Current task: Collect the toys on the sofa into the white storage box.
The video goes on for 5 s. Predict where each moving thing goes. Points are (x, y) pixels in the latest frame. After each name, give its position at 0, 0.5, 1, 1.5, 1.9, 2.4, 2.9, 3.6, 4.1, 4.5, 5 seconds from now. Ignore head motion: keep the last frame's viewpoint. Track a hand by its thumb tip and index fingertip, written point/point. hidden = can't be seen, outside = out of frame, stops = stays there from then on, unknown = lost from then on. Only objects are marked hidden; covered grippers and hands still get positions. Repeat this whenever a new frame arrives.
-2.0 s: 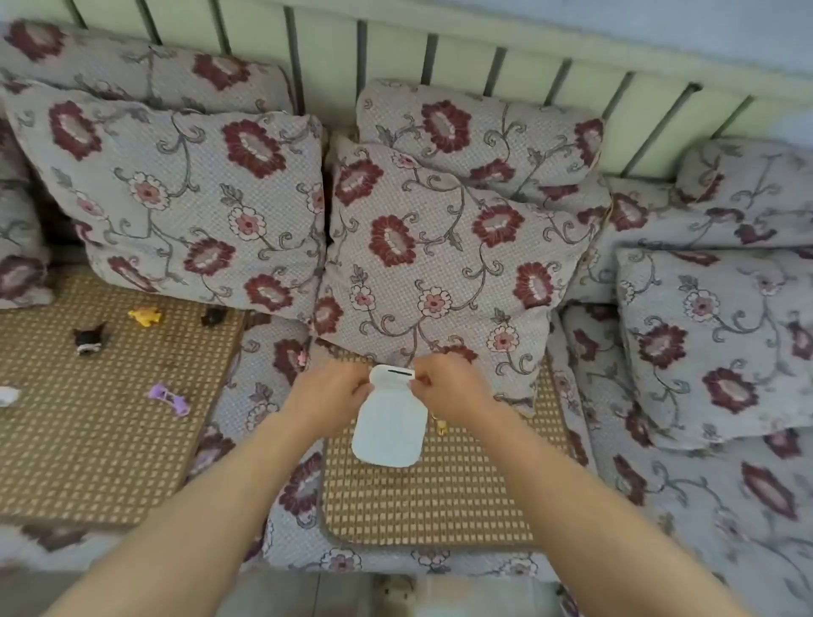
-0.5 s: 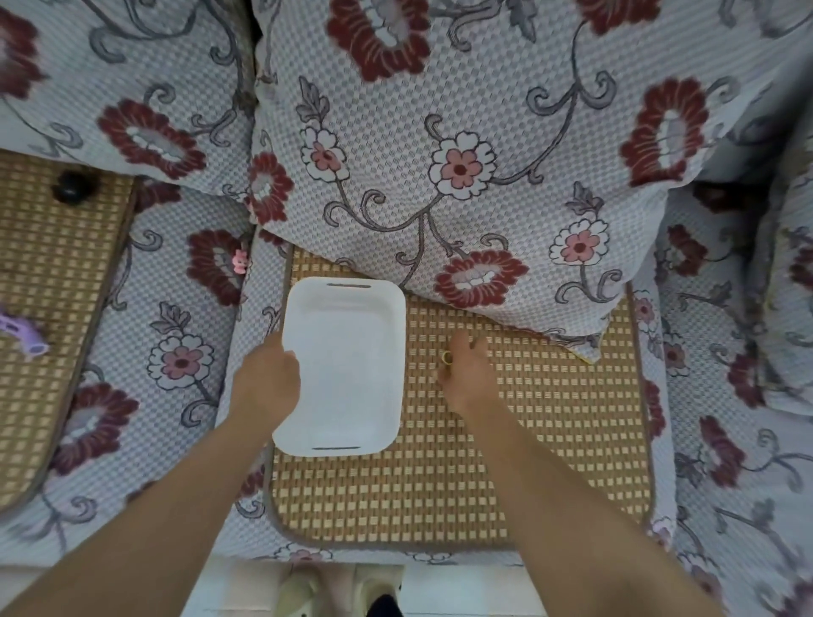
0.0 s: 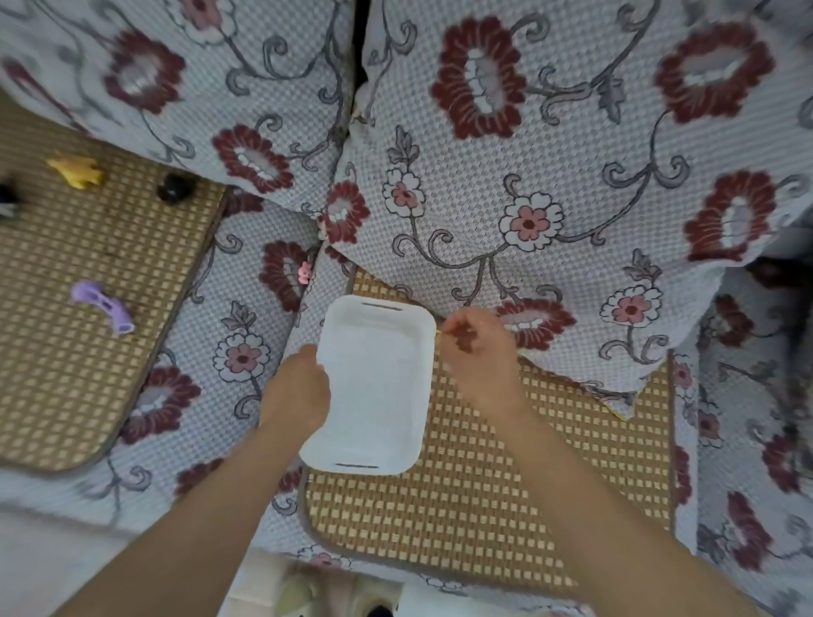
white storage box: (372, 385) (296, 389) (196, 351) (173, 332) (116, 338) outside outside outside (7, 302) (18, 288) outside
small yellow keychain toy: (442, 333) (322, 322) (221, 292) (199, 277) (113, 289) outside outside outside (10, 241) (31, 231) (5, 226)
small pink toy: (305, 272) (305, 272) (304, 270) (303, 266) (132, 265) (24, 318) (12, 309) (32, 276) (46, 252) (63, 243) (36, 239)
long lavender plastic toy: (104, 307) (104, 307) (104, 307) (104, 307) (104, 307) (104, 307) (104, 299) outside (38, 277) (47, 268) outside
small black figure toy: (174, 190) (174, 190) (174, 190) (174, 190) (174, 190) (174, 190) (174, 190) (174, 190) (165, 191) (174, 191) outside
left hand: (314, 360)/(313, 357) (222, 376)/(236, 374) (118, 351)/(129, 338) (99, 325)/(111, 327) (33, 332)/(57, 326) outside outside outside outside outside outside
right hand: (447, 338)/(444, 335) (322, 309)/(320, 307) (301, 269)/(302, 267) (296, 269)/(295, 263) (87, 266)/(95, 267) (63, 267)/(71, 264) (97, 290)/(85, 293) outside (150, 199)/(154, 168) (158, 193)/(157, 167) outside

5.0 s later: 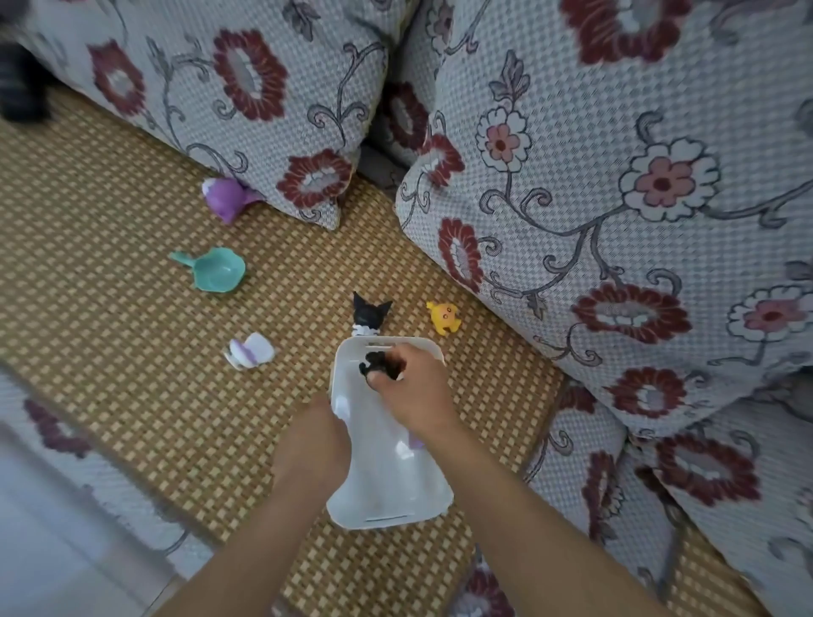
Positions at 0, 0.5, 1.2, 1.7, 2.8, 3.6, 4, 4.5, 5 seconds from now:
white storage box: (387, 435) (350, 421) (339, 418) (319, 421) (265, 412) (218, 438) (144, 419) (120, 420) (170, 437)
small yellow keychain toy: (395, 370) (373, 356) (349, 353) (330, 351) (274, 344) (226, 356) (149, 342) (124, 344) (150, 349)
small pink toy: (407, 385) (385, 372) (363, 366) (346, 362) (290, 357) (212, 353) (173, 352) (147, 352) (177, 357)
long lavender plastic toy: (415, 440) (374, 398) (361, 403) (352, 387) (283, 386) (208, 384) (170, 383) (143, 387) hidden
small black figure toy: (379, 366) (339, 363) (322, 361) hidden (248, 360) (198, 378) (118, 369) (99, 369) (138, 368)
yellow Pikachu toy: (443, 318) (440, 312) (339, 331) (266, 369) (213, 374) (161, 399) (78, 393) (58, 391) (99, 396)
black and white Kuromi figure: (370, 314) (370, 314) (370, 314) (370, 314) (350, 281) (229, 420) (166, 385) (141, 387) (175, 387)
white and lavender toy: (249, 351) (249, 351) (249, 351) (249, 351) (249, 351) (249, 351) (249, 351) (244, 356) (101, 433)
left hand: (332, 411)/(334, 424) (290, 405)/(295, 414) (273, 402)/(275, 412) (250, 408)/(260, 411) (187, 419)/(200, 416) (137, 452)/(150, 457) (50, 446)/(60, 445) (22, 440)/(35, 440) (67, 460)/(89, 446)
right hand: (371, 371)/(375, 358) (440, 318)/(455, 296) (321, 350)/(318, 312) (267, 385)/(259, 343) (336, 298)/(340, 272) (248, 434)/(195, 402) (218, 301)/(216, 289) (244, 369)/(237, 342) (105, 464)/(107, 404)

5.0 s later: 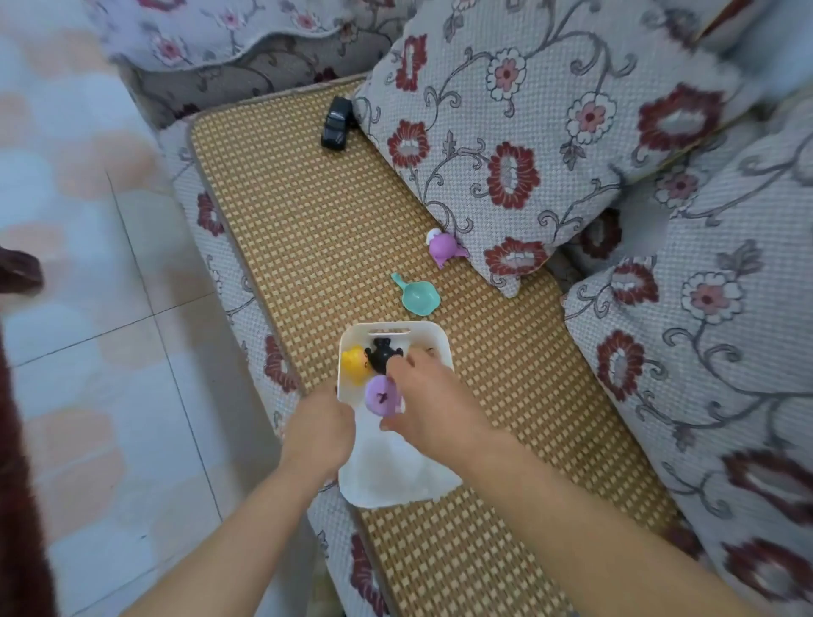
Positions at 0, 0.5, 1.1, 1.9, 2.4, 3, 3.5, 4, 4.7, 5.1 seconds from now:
white storage box: (396, 415) (427, 434) (365, 295) (375, 236) (374, 232) (354, 221) (348, 215) (347, 199) (303, 158) (255, 115)
small yellow keychain toy: (398, 346) (447, 368) (388, 248) (401, 204) (402, 196) (378, 186) (372, 181) (371, 158) (322, 118) (277, 84)
small pink toy: (413, 360) (465, 384) (398, 260) (407, 215) (409, 208) (385, 197) (378, 192) (381, 169) (317, 119) (284, 93)
long lavender plastic toy: hidden hidden (389, 282) (395, 232) (398, 223) (375, 214) (369, 209) (364, 171) (314, 130) (270, 92)
small black figure toy: (382, 355) (407, 369) (358, 251) (376, 201) (376, 196) (353, 187) (347, 182) (343, 161) (293, 122) (253, 84)
yellow Pikachu toy: (356, 364) (378, 379) (332, 255) (355, 202) (355, 198) (331, 187) (326, 182) (320, 162) (271, 127) (232, 85)
black and white Kuromi figure: (406, 381) (464, 400) (387, 282) (395, 231) (398, 225) (374, 213) (367, 209) (371, 190) (320, 149) (275, 110)
white and lavender toy: (382, 396) (395, 426) (349, 284) (363, 229) (366, 224) (344, 214) (337, 209) (337, 193) (291, 153) (247, 108)
teal toy scoop: (419, 298) (419, 298) (419, 298) (451, 241) (361, 257) (344, 257) (338, 250) (342, 238) (308, 196) (252, 148)
purple whale toy: (443, 247) (443, 247) (443, 247) (443, 247) (443, 247) (440, 243) (437, 240) (367, 194) (331, 181) (272, 134)
left hand: (338, 400)/(345, 396) (362, 419)/(372, 416) (318, 278)/(321, 292) (337, 218)/(342, 225) (339, 213)/(342, 219) (316, 198)/(316, 210) (311, 193)/(313, 203) (306, 180)/(308, 191) (261, 144)/(266, 157) (227, 99)/(221, 112)
right hand: (381, 418)/(392, 379) (417, 440)/(399, 417) (434, 260)/(437, 263) (474, 241)/(470, 242) (390, 248)/(385, 243) (424, 204)/(421, 212) (420, 247)/(451, 238) (356, 197)/(374, 188) (318, 87)/(336, 104) (334, 108)/(354, 117)

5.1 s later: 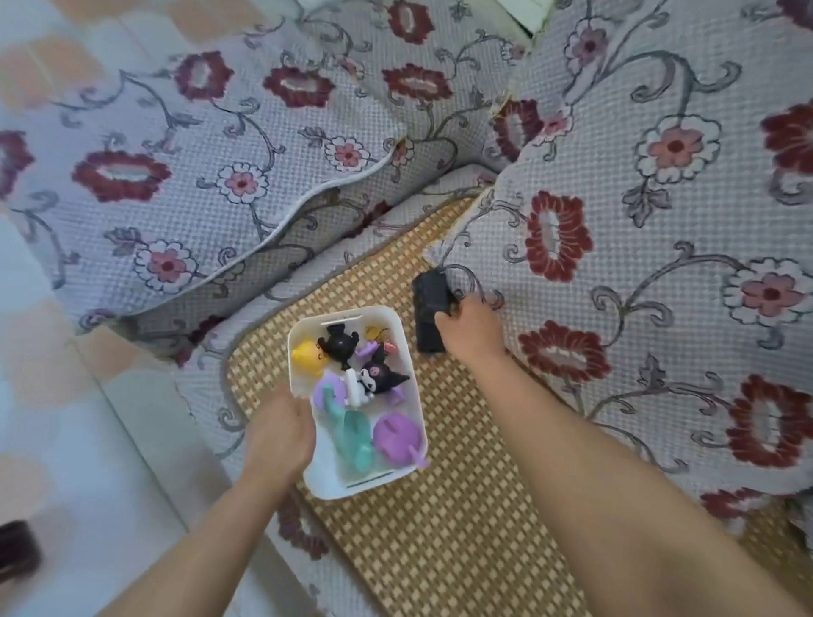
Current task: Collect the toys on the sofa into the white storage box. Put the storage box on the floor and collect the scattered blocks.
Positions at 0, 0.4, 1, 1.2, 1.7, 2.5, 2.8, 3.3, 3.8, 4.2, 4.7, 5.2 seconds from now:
white storage box: (357, 402) (344, 371) (419, 397) (499, 452) outside outside hidden hidden hidden hidden hidden hidden
small yellow keychain toy: (375, 333) (365, 311) (449, 329) hidden hidden hidden hidden hidden hidden hidden hidden hidden
small pink toy: (390, 347) (377, 325) (463, 350) hidden hidden hidden hidden hidden hidden hidden hidden hidden
long lavender plastic toy: (368, 351) (357, 326) (437, 346) hidden hidden hidden hidden hidden hidden hidden hidden hidden
small black figure toy: (339, 345) (331, 318) (412, 330) hidden hidden hidden hidden hidden hidden hidden hidden hidden
yellow Pikachu toy: (309, 357) (302, 328) (379, 333) (449, 366) hidden hidden hidden hidden hidden hidden hidden hidden
black and white Kuromi figure: (380, 375) (368, 350) (446, 375) (525, 436) outside outside hidden hidden hidden hidden hidden hidden
white and lavender toy: (340, 391) (330, 362) (398, 378) (473, 428) outside outside outside hidden hidden hidden hidden hidden
teal toy scoop: (354, 439) (336, 405) (401, 433) (472, 491) outside outside outside hidden hidden hidden hidden hidden
purple whale toy: (399, 439) (376, 404) (451, 447) (536, 524) outside outside hidden hidden hidden hidden hidden hidden
black toy car: (432, 312) (431, 304) (486, 306) (524, 389) outside outside hidden hidden hidden hidden hidden hidden
left hand: (306, 387)/(306, 420) (292, 350)/(296, 374) (367, 357)/(368, 371) (454, 403)/(440, 417) outside outside outside unknown
right hand: (440, 312)/(461, 308) (415, 326)/(448, 309) (504, 346)/(504, 302) (562, 432)/(547, 363) outside unknown

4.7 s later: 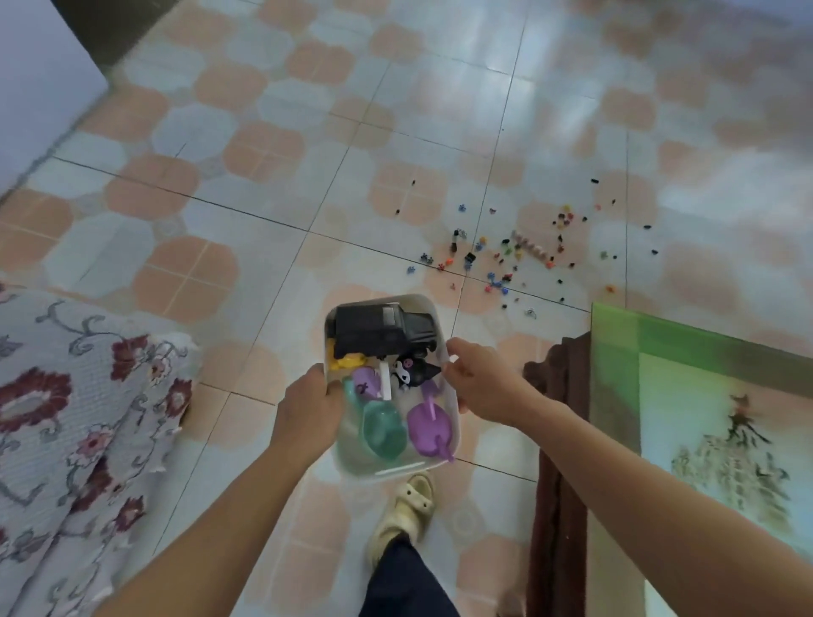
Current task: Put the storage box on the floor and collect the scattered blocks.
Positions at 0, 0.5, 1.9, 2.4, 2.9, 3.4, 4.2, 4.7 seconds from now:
white storage box: (390, 387) (480, 198) (502, 183) stops
yellow Pikachu toy: (343, 361) (449, 183) (498, 174) stops
black and white Kuromi figure: (414, 371) (499, 197) (511, 187) stops
white and lavender toy: (372, 382) (465, 197) (499, 181) stops
teal toy scoop: (384, 429) (465, 223) (488, 187) stops
purple whale toy: (429, 427) (498, 235) (499, 197) (500, 192) stops
black toy car: (382, 329) (484, 163) (513, 171) stops
bunch of small colorful blocks: (502, 261) (502, 261) (502, 261) (502, 261) (502, 261) (502, 261) (488, 240) (482, 258)
left hand: (338, 370)/(336, 378) (441, 179)/(442, 190) (494, 168)/(492, 174) (493, 167)/(495, 174) (471, 170)/(476, 168) (406, 182)/(412, 176) (468, 235)/(484, 225) (427, 273)/(447, 262)
right hand: (447, 358)/(442, 365) (528, 187)/(522, 198) (519, 192)/(516, 195) (519, 188)/(516, 192) (479, 190)/(478, 191) (402, 216)/(394, 211) (461, 256)/(458, 246) (444, 288)/(442, 274)

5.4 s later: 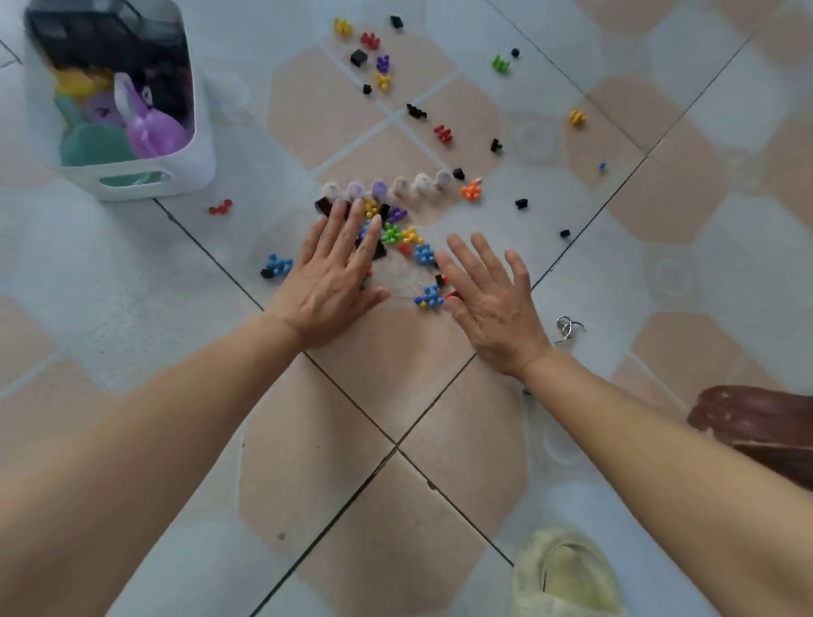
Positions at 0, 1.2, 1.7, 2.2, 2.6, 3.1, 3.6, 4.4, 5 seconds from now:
bunch of small colorful blocks: (400, 248) (403, 228) (409, 220) (397, 215) (406, 156) (428, 137) (423, 145) (411, 142) (426, 102)
pastel bead chain toy: (387, 187) (387, 187) (387, 187) (387, 187) (388, 109) (388, 71) stops
metal ring puzzle: (569, 329) (569, 329) (569, 329) (438, 195) hidden hidden hidden hidden hidden
metal wire puzzle: (243, 358) (243, 358) (377, 211) hidden hidden hidden hidden hidden hidden
left hand: (388, 286)/(374, 216) (342, 235)/(303, 194) (389, 237)/(354, 175) (393, 256)/(362, 190) (395, 169)/(384, 128) (416, 172)/(393, 87) (416, 207)/(402, 116) (405, 142)/(402, 128) (399, 81)/(386, 94)
right hand: (452, 294)/(444, 250) (536, 200)/(563, 184) (436, 247)/(466, 190) (389, 273)/(421, 199) (397, 181)/(407, 121) (445, 155)/(431, 92) (430, 209)/(447, 112) (410, 143)/(412, 132) (418, 102)/(427, 114)

